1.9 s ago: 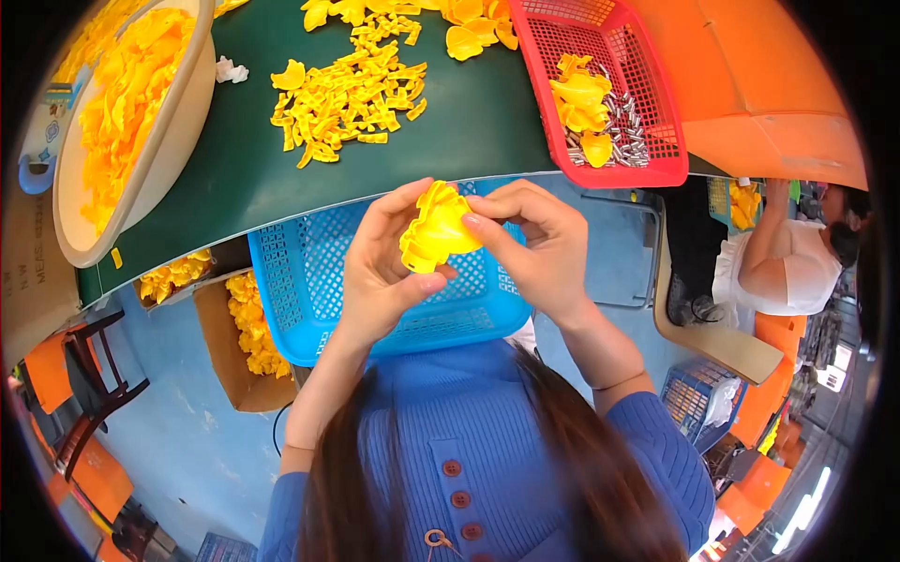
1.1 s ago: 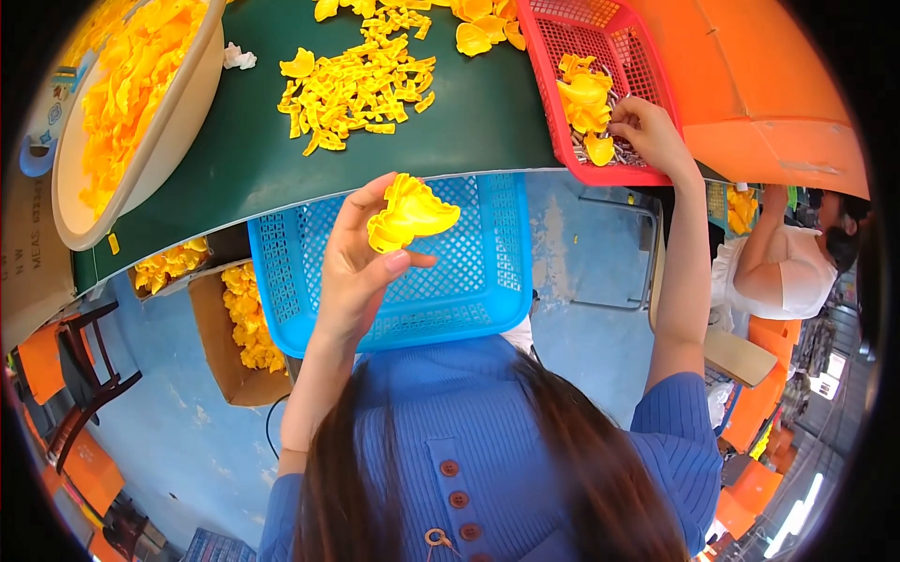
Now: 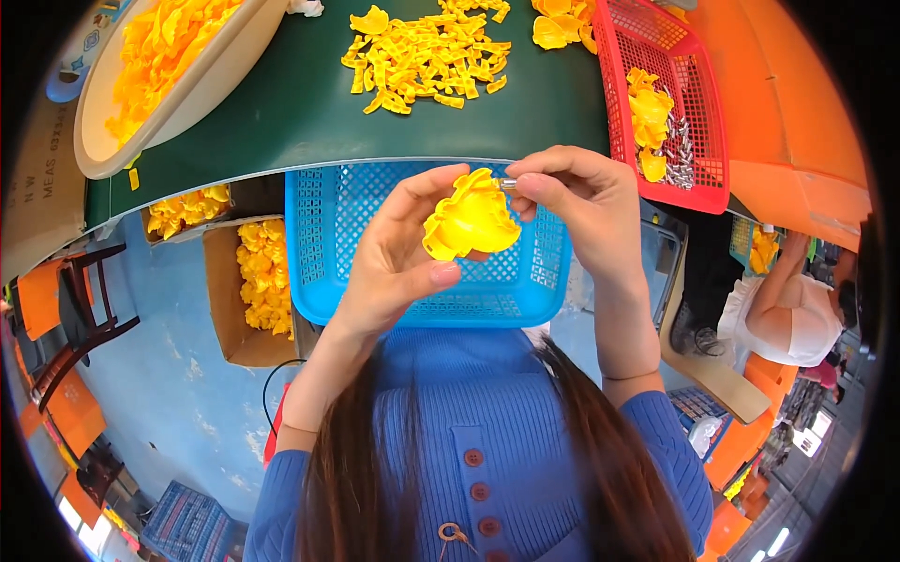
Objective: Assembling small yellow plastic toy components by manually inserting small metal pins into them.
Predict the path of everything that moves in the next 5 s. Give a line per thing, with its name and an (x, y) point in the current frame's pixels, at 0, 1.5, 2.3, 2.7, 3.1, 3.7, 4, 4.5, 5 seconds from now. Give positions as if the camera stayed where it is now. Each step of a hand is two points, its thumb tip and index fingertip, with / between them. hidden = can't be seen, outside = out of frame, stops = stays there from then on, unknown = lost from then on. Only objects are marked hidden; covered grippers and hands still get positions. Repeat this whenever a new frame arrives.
yellow plastic toy shell half: (470, 218) (427, 202) (422, 205) (419, 207) (427, 207) (451, 201) (438, 199) stops
small metal pin: (506, 184) (469, 176) (461, 183) (458, 183) (466, 184) (496, 188) hidden hidden hidden
pointed yellow plastic shell piece: (641, 83) (648, 109) (689, 81) (659, 56) stops
small curved yellow plastic piece: hidden hidden hidden hidden (642, 99) (497, 153) (440, 163) (432, 170) (430, 174)
left hand: (465, 269)/(459, 168) (422, 217)/(418, 166) (419, 222)/(416, 177) (419, 222)/(417, 176) (427, 223)/(425, 175) (442, 216)/(443, 173) (431, 212)/(426, 172) (422, 206)/(419, 169) (420, 204)/(420, 168)
right hand: (524, 184)/(515, 172) (657, 124)/(657, 98) (689, 66)/(696, 55) (642, 99)/(643, 92) (637, 98)/(636, 88) (523, 147)/(516, 125) (473, 160)/(465, 144) (465, 168)/(459, 156) (463, 170)/(460, 165)

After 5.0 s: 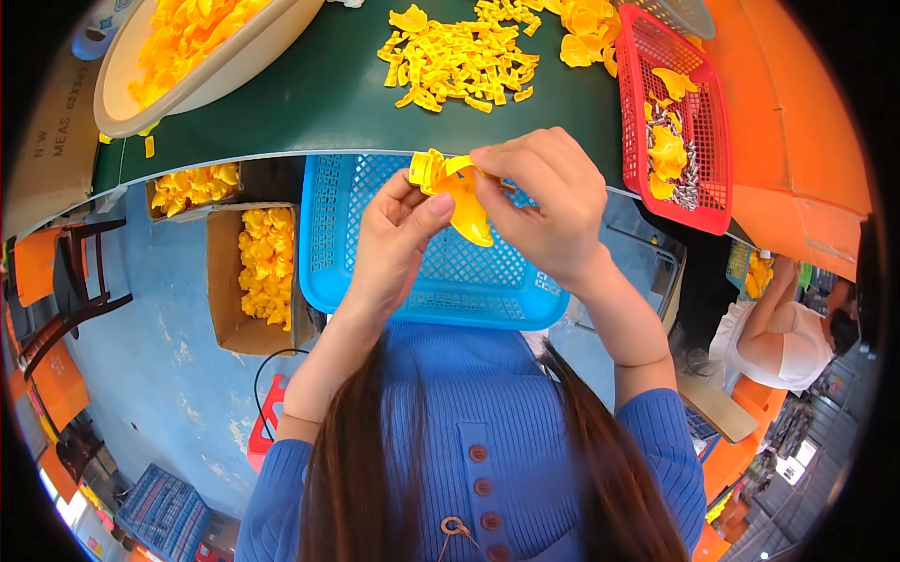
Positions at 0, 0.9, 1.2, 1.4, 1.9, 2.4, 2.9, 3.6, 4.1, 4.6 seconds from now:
yellow plastic toy shell half: (458, 200) (460, 198) (471, 205) (472, 206) (462, 198) (457, 196) (450, 200) (347, 182) (241, 207) (242, 219)
small metal pin: hidden hidden hidden hidden hidden hidden hidden (371, 221) (263, 227) (263, 249)
left hand: (446, 197)/(446, 164) (453, 201)/(450, 178) (463, 204)/(452, 184) (465, 207)/(452, 189) (464, 213)/(448, 180) (466, 215)/(448, 165) (458, 219)/(445, 169) (403, 219)/(331, 152) (287, 205)/(222, 184) (287, 221)/(226, 196)
right hand: (490, 168)/(491, 163) (491, 174)/(491, 167) (491, 172)/(496, 172) (496, 176)/(500, 176) (494, 177)/(499, 171) (486, 173)/(491, 167) (479, 182)/(483, 176) (378, 163)/(385, 147) (214, 165)/(245, 153) (197, 31)/(202, 20)

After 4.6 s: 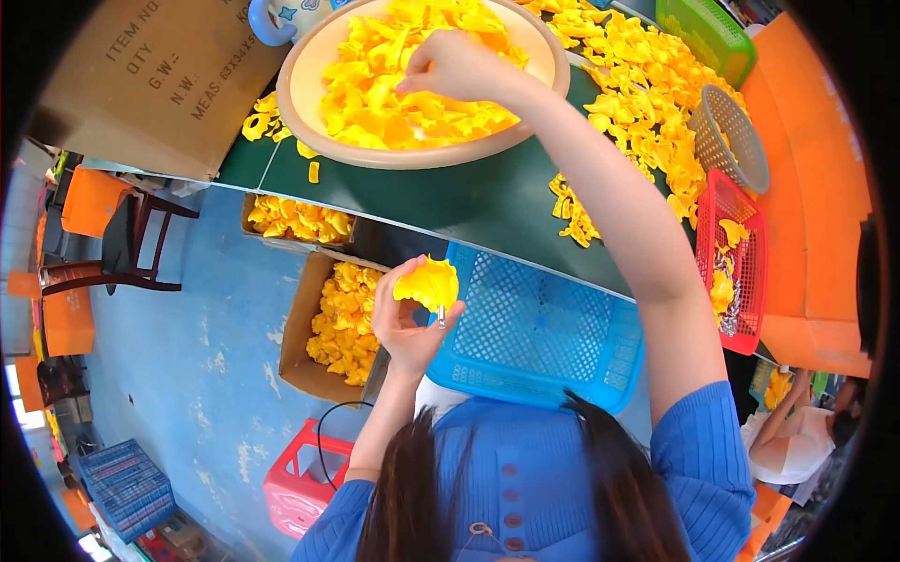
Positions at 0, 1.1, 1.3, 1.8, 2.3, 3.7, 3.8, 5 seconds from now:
yellow plastic toy shell half: (427, 285) (601, 312) (603, 313) (603, 314) (599, 314) (593, 316) (593, 315) (606, 313)
small metal pin: (442, 316) (575, 341) (578, 339) (587, 336) (587, 333) (585, 332) (585, 331) (576, 295)
matching yellow plastic shell half: hidden (644, 265) (654, 279) (620, 310) (615, 308) (605, 314) (605, 314) (610, 305)
left hand: (467, 301)/(420, 260) (596, 342)/(585, 282) (600, 345)/(583, 278) (605, 348)/(587, 291) (603, 346)/(587, 290) (597, 345)/(585, 284) (597, 346)/(586, 285) (592, 308)/(588, 284)
right hand: (409, 91)/(411, 81) (632, 280)/(653, 258) (638, 300)/(655, 270) (606, 338)/(616, 293) (607, 332)/(612, 292) (602, 335)/(602, 296) (603, 336)/(601, 297) (585, 326)/(612, 278)

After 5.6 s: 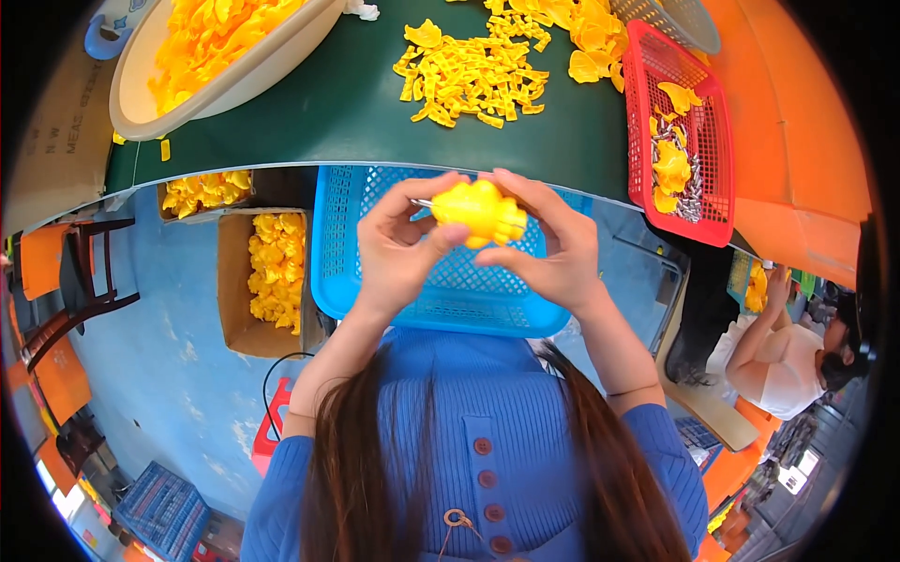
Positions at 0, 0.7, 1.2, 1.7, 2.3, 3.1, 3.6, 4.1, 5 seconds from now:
yellow plastic toy shell half: (477, 222) (487, 230) (491, 251) (486, 256) (435, 265) (437, 283) stops
small metal pin: (422, 202) (443, 222) (485, 244) (438, 249) (424, 242) hidden hidden hidden hidden
matching yellow plastic shell half: (480, 202) (492, 207) (495, 231) (486, 239) (440, 261) (439, 281) stops
yellow plastic toy shell half: hidden hidden hidden hidden hidden outside (431, 223) (430, 222) (425, 212)
left hand: (467, 232)/(456, 179) (478, 259)/(468, 196) (503, 277)/(476, 246) (488, 289)/(476, 260) (440, 276)/(406, 277) (411, 249)/(385, 256) (397, 191)/(446, 190) (397, 193)/(445, 184) (454, 235)/(412, 198)
right hand: (484, 249)/(497, 184) (521, 243)/(513, 186) (501, 230)/(496, 219) (486, 299)/(479, 216) (470, 210)/(477, 191) outside (456, 203)/(468, 200) (516, 109)/(527, 110) (459, 196)/(459, 184)

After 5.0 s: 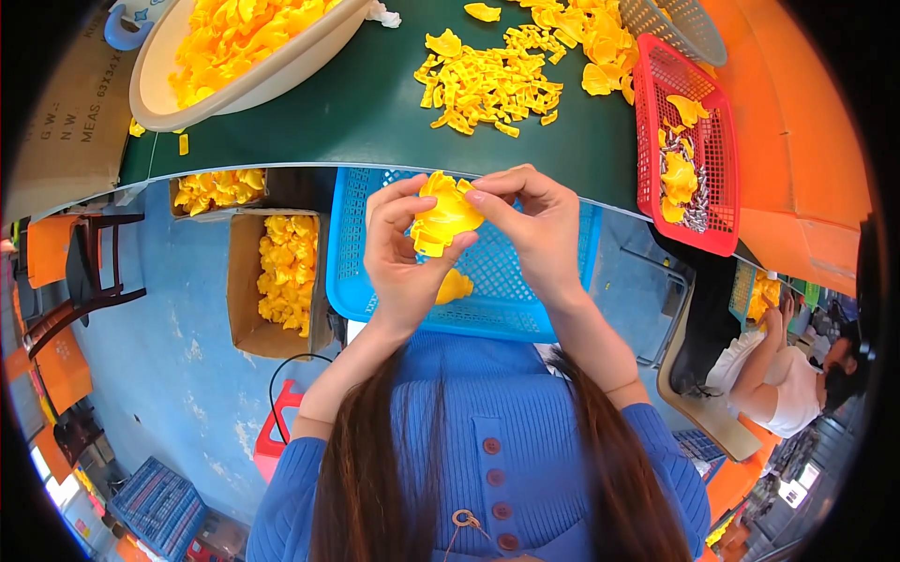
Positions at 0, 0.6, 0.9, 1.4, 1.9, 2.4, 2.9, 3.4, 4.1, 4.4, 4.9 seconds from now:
yellow plastic toy shell half: (444, 215) (434, 206) (446, 200) (460, 202) (444, 206) (462, 208) (479, 219) (480, 219) (485, 220) (481, 220) (485, 205)
small metal pin: hidden hidden hidden hidden hidden (686, 126) (518, 193) (517, 196) (528, 204) stops
left hand: (472, 238)/(433, 201) (464, 228)/(423, 203) (462, 223)/(426, 194) (466, 224)/(425, 172) (453, 230)/(420, 183) (467, 234)/(446, 184) (478, 240)/(464, 189) (480, 238)/(467, 189) (475, 229)/(471, 187) (465, 227)/(468, 186) (512, 261)/(481, 172)
right hand: (476, 201)/(477, 190) (476, 223)/(466, 201) (508, 226)/(502, 187) (692, 158)/(691, 148) (668, 138)/(669, 133) (692, 133)/(685, 125) (530, 209)/(522, 182) (536, 211)/(527, 194) (534, 213)/(532, 197) (532, 219)/(531, 208) (535, 224)/(535, 217)

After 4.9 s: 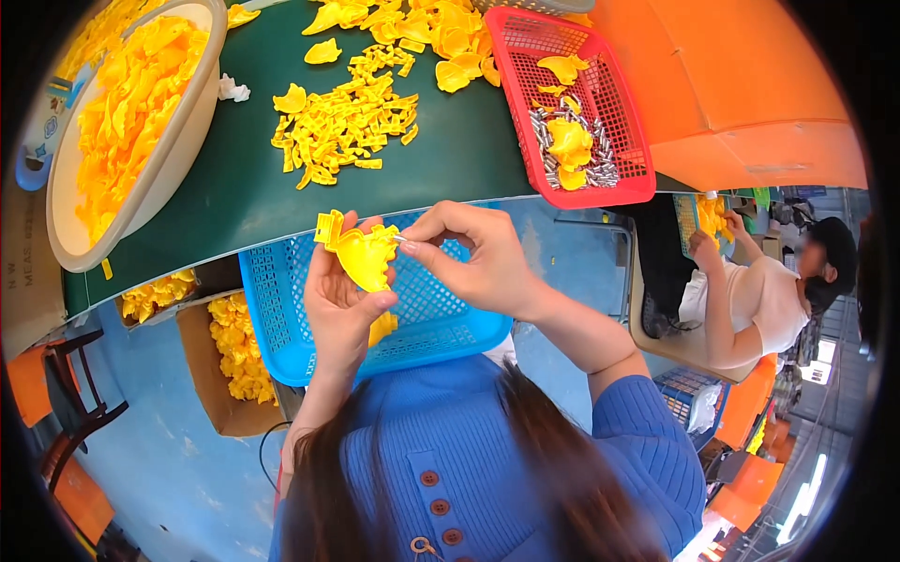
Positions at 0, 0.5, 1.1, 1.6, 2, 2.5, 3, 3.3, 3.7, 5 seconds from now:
yellow plastic toy shell half: (360, 251) (356, 254) (315, 266) (314, 266) (316, 268) (340, 271) (354, 270) (352, 262) (354, 259) (361, 257)
small metal pin: (399, 240) (396, 246) (354, 261) (353, 261) (355, 263) (386, 288) hidden hidden hidden (381, 295)
wide yellow plastic shell piece: (570, 143) (570, 143) (569, 142) (595, 131) (576, 114) stops
small curved yellow plastic piece: (571, 177) (571, 177) (571, 177) (571, 177) (571, 176) (559, 136) (338, 256) (339, 251) (342, 249) (349, 237)
left hand: (399, 298)/(351, 218) (367, 291)/(353, 227) (321, 302)/(311, 240) (324, 301)/(310, 242) (325, 301)/(310, 242) (330, 316)/(342, 239) (383, 318)/(342, 252) (384, 308)/(340, 246) (389, 304)/(343, 244) (356, 309)/(325, 259)
right hand: (414, 252)/(412, 244) (411, 267)/(408, 254) (576, 136)/(578, 118) (599, 108)/(599, 114) (581, 167)/(594, 162) (574, 132)/(562, 115) (373, 238)/(363, 230) (377, 234)/(370, 226) (376, 232)/(370, 224) (385, 243)/(358, 210)

